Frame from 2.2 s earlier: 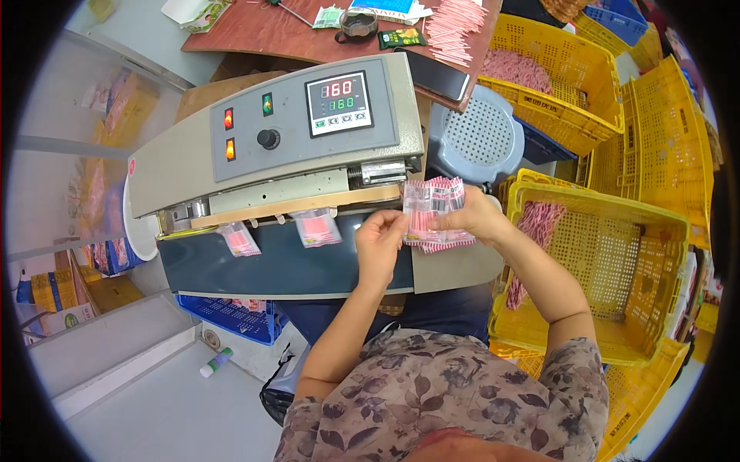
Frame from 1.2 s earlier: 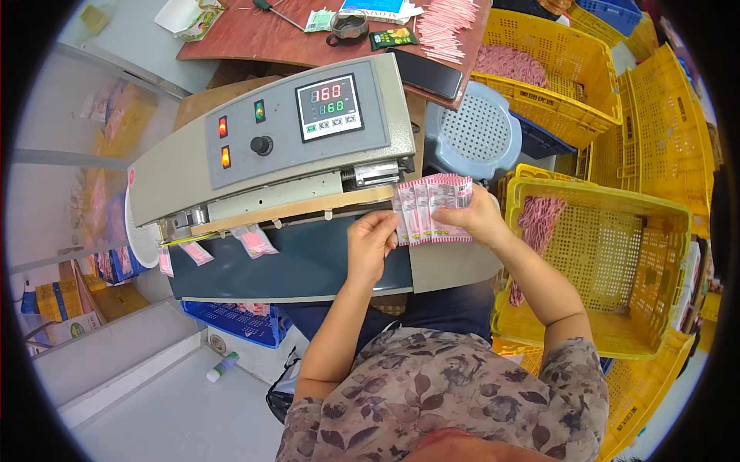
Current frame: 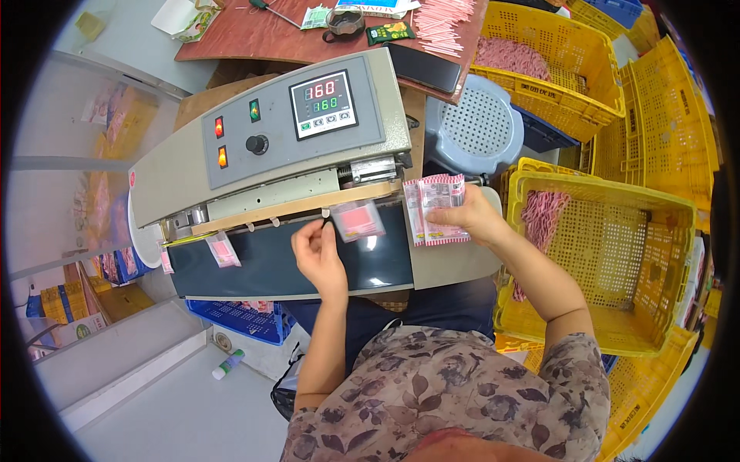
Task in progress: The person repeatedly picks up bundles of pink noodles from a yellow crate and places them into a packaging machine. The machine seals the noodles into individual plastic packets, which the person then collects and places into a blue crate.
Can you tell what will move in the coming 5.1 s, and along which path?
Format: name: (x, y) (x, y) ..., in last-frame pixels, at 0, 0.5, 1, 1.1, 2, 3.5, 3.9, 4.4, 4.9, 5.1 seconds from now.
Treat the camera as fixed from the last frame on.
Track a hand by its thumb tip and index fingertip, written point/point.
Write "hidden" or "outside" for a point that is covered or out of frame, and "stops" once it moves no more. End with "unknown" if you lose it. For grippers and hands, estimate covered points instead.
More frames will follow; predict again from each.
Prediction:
bundle of pink striped packets: (436, 210) (438, 207) (447, 225) (444, 214) (441, 209) hidden hidden hidden hidden hidden
clear packet of pink noodles: hidden (381, 219) (283, 236) (283, 236) (283, 236) hidden hidden hidden hidden hidden
clear packet of pink noodles: hidden hidden hidden hidden hidden (406, 228) (465, 238) (465, 238) hidden hidden
left hand: (338, 224)/(336, 220) (358, 219)/(359, 217) (423, 234)/(421, 228) (421, 232)/(421, 228) (348, 225)/(344, 219) (354, 222)/(353, 218) (272, 249)/(272, 249) (301, 255)/(302, 258) (347, 249)/(345, 251) (348, 258)/(347, 259)
right hand: (432, 218)/(424, 199) (426, 218)/(422, 195) (441, 240)/(445, 218) (443, 235)/(444, 215) (435, 213)/(433, 192) (497, 203)/(490, 204) (550, 264)/(564, 259) (539, 202)/(562, 204) (551, 205)/(560, 203) (561, 203)/(563, 204)

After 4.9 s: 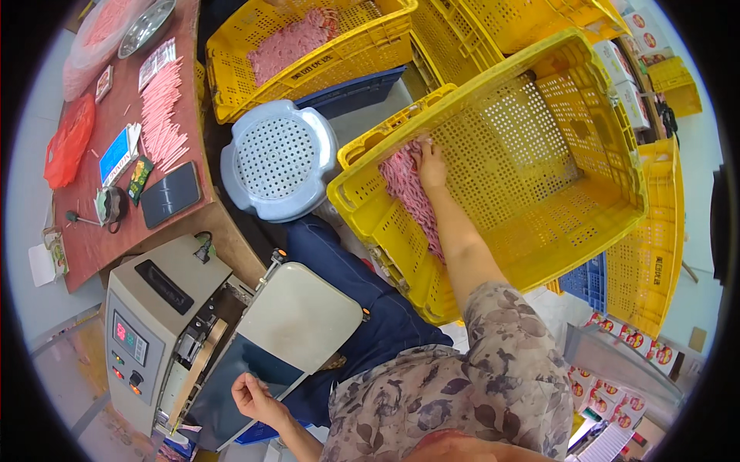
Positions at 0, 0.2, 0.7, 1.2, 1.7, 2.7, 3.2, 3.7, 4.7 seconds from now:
bundle of pink striped packets: hidden (420, 153) (401, 273) (257, 347) (290, 339) (291, 333) (265, 308) (259, 317) (258, 316)
clear packet of pink noodles: hidden hidden hidden hidden hidden hidden (255, 325) (218, 377) (218, 377)
left hand: (247, 376)/(248, 377) (254, 379)/(254, 380) (392, 304)/(350, 241) (276, 348)/(251, 325) (296, 344)/(274, 335) (274, 348)/(262, 349) (246, 336)/(246, 337) (252, 332)/(253, 326) (233, 356)/(235, 356)
right hand: (418, 153)/(426, 142) (426, 143)/(430, 141) (395, 261)/(392, 252) (254, 357)/(224, 318) (303, 343)/(274, 330) (303, 327)/(279, 317) (271, 324)/(253, 290) (266, 333)/(246, 305) (262, 333)/(243, 302)

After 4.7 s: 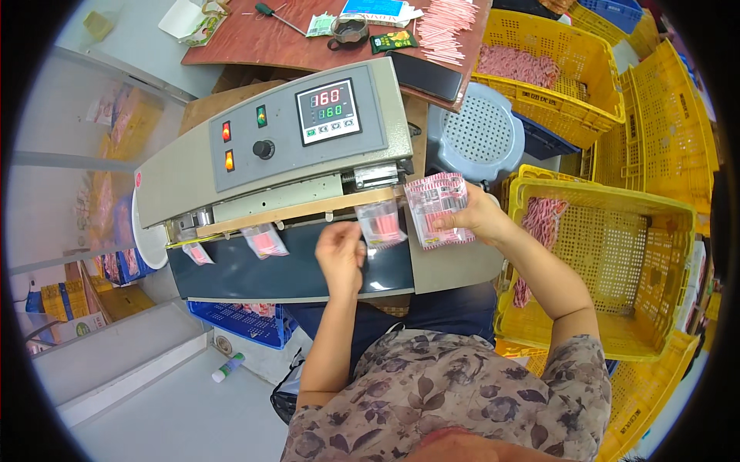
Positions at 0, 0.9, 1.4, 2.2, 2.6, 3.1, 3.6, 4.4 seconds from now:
bundle of pink striped packets: (439, 210) (451, 213) (439, 256) (407, 255) (463, 236) (447, 222) (445, 214) (438, 211)
clear packet of pink noodles: (380, 222) (380, 222) (201, 264) (365, 234) (420, 215) (356, 224) stops
clear packet of pink noodles: hidden (336, 238) (336, 238) (393, 217) (452, 200) (427, 206) (394, 221) (262, 243)
left hand: (358, 226)/(357, 228) (268, 256)/(260, 260) (222, 260)/(213, 255) (378, 251)/(375, 233) (417, 220)/(421, 220) (342, 237)/(335, 232) (382, 223)/(383, 222) (374, 217)/(372, 216)
right hand: (435, 225)/(431, 192) (442, 220)/(439, 197) (430, 264)/(429, 237) (404, 271)/(394, 243) (457, 247)/(450, 227) (447, 244)/(438, 219) (440, 223)/(432, 204) (430, 217)/(425, 196)

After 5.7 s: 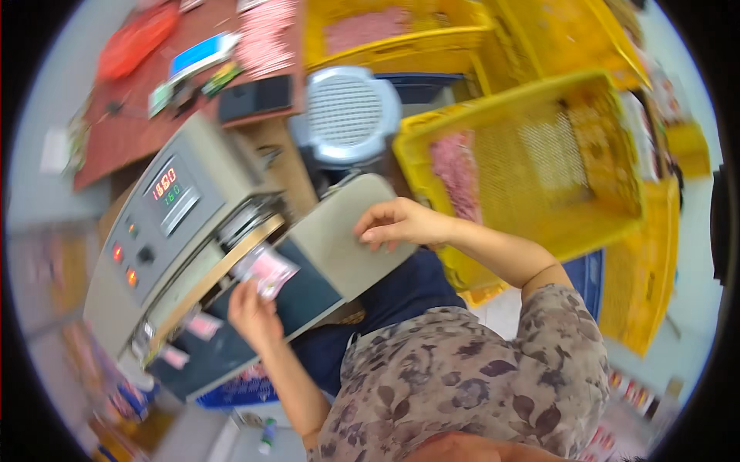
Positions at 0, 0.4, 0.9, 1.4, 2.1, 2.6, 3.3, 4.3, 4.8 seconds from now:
thick bundle of pink striped packets: hidden hidden hidden hidden hidden hidden (462, 163) (372, 234) (323, 232)
left hand: (250, 282)/(249, 280) (213, 325)/(214, 326) (233, 325)/(233, 326) (268, 305)/(267, 304) (291, 302)/(289, 302) (298, 300)/(297, 301) (305, 299)/(303, 298) (379, 248)/(359, 208) (344, 255)/(316, 216)
right hand: (372, 226)/(365, 225) (481, 162)/(487, 160) (473, 144)/(475, 148) (454, 178)/(470, 162) (463, 176)/(471, 163) (470, 175)/(479, 161) (473, 169)/(471, 155) (359, 202)/(344, 179) (355, 266)/(333, 188)

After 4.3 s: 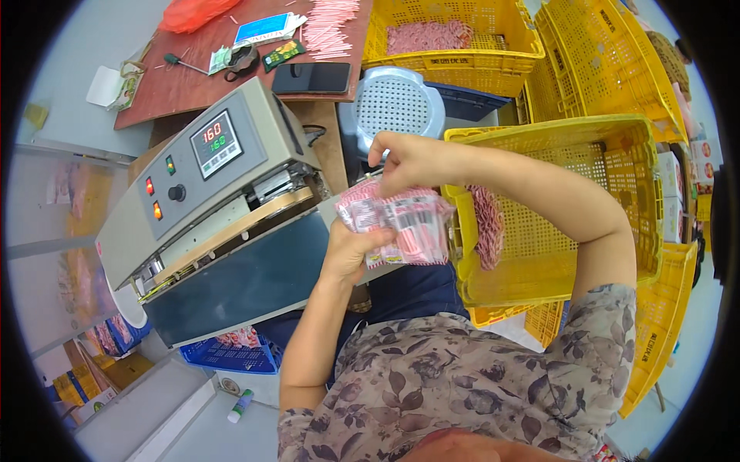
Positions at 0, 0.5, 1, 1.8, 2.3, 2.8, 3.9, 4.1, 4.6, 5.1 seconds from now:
thick bundle of pink striped packets: (394, 222) (349, 208) (361, 213) (376, 225) (375, 200) (402, 210) (287, 251) (274, 270) (271, 289) (255, 315)
left hand: (397, 236)/(387, 197) (364, 233)/(346, 193) (368, 227)/(353, 201) (381, 249)/(357, 212) (377, 236)/(356, 210) (377, 239)/(354, 208) (306, 270)/(278, 248) (292, 287)/(266, 270) (287, 304)/(258, 287) (275, 326)/(247, 313)
right hand: (388, 189)/(378, 167) (372, 245)/(367, 170) (395, 192)/(391, 153) (403, 235)/(378, 198) (464, 238)/(288, 261) (341, 180)/(258, 207) outside outside outside outside

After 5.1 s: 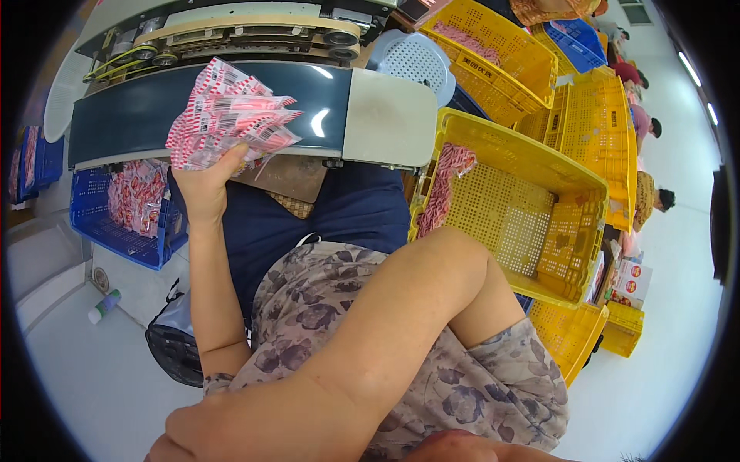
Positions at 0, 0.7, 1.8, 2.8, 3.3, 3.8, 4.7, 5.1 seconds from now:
thick bundle of pink striped packets: (229, 119) (257, 119) (350, 119) (384, 127) (392, 121) (388, 117) (398, 107) (392, 116)
left hand: (242, 146)/(219, 114) (263, 143)/(241, 104) (352, 146)/(338, 106) (379, 146)/(376, 95) (376, 138)/(381, 94) (371, 130)/(378, 93) (381, 115)/(380, 88) (345, 112)/(345, 108)
right hand: outside (227, 440)/(148, 403) (402, 168)/(436, 91) (385, 145)/(399, 104) (399, 134)/(410, 94) (398, 130)/(404, 91) (393, 133)/(399, 102) (392, 132)/(397, 102)

